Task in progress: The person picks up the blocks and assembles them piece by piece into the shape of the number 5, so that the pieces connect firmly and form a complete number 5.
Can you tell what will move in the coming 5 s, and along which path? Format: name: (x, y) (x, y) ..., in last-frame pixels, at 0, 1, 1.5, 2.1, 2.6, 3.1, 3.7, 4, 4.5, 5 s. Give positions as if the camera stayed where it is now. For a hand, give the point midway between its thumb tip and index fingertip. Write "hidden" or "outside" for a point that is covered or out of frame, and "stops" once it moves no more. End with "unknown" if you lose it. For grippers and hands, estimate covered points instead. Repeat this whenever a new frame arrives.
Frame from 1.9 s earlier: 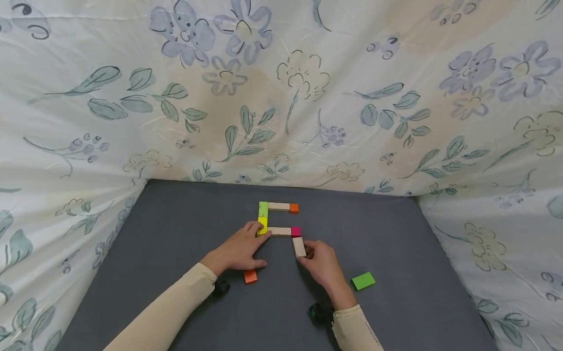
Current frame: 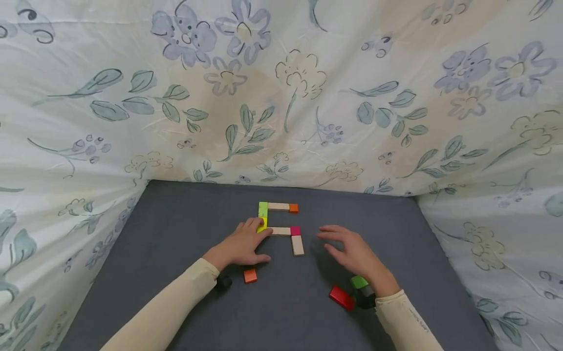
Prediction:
green rectangular block: (361, 281) (361, 281) (365, 279) (364, 281) (365, 281) (362, 280) (338, 269) (328, 267) (315, 270) (307, 270)
left hand: (274, 245) (359, 283) (365, 285) (366, 285) (365, 285) (362, 284) (339, 274) (330, 274) (317, 276) (309, 275)
right hand: (323, 243) (350, 238) (356, 236) (372, 243) (373, 248) stops

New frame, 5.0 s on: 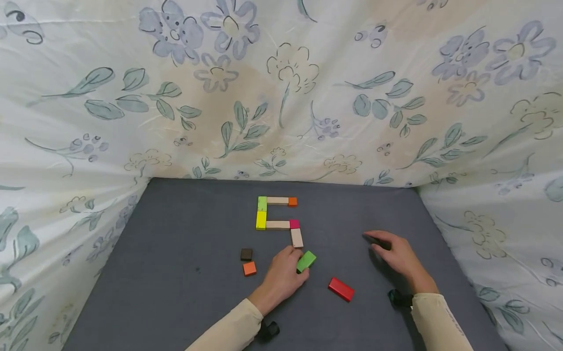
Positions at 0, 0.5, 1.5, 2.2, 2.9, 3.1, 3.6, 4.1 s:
green rectangular block: (306, 261) (298, 259) (296, 258) stops
left hand: (307, 265) (300, 263) (297, 262) (296, 261) (296, 262) (296, 261) (325, 284) (335, 293)
right hand: (371, 240) (370, 240) (370, 240) (314, 252) (309, 257) stops

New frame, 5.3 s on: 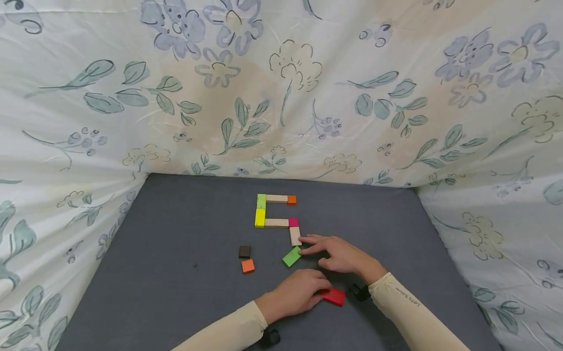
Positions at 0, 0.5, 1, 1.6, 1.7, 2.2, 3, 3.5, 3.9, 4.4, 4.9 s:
red rectangular block: (333, 295) (326, 297) (309, 285) (286, 271) (283, 270) (276, 268) stops
left hand: (330, 297) (322, 299) (305, 289) (282, 273) (279, 272) (271, 269) (269, 269) (270, 269) (270, 269) (271, 266) (252, 257)

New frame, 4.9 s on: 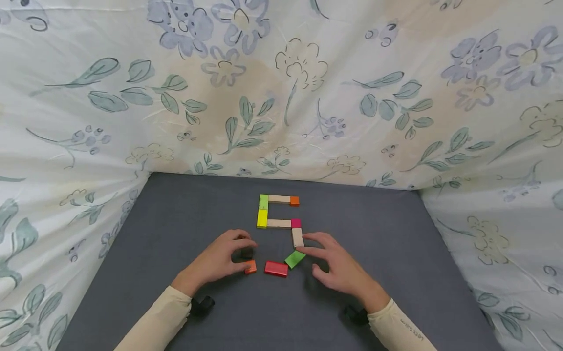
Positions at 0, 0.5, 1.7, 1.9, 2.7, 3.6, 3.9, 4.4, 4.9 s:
orange square block: (251, 266) (249, 266) (253, 260) (255, 259) stops
left hand: (256, 258) (251, 266) (256, 263) (260, 262) (265, 261) (264, 260) (258, 256) (249, 249) (249, 248)
right hand: (307, 259) (295, 277) (295, 279) (295, 279) (295, 279) (294, 279) (292, 277) (283, 279) (282, 285)

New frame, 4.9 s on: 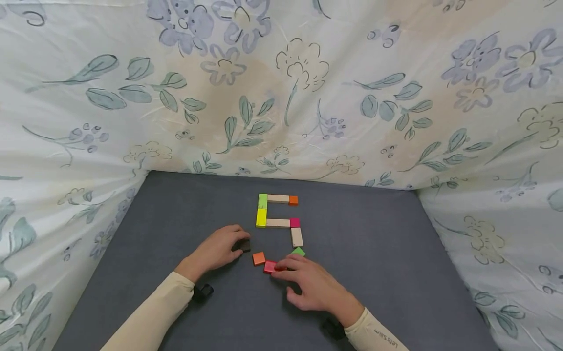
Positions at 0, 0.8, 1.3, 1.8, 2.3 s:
dark brown square block: (245, 246) (246, 244) (255, 243) (259, 246) (259, 247)
left hand: (248, 247) (250, 246) (259, 246) stops

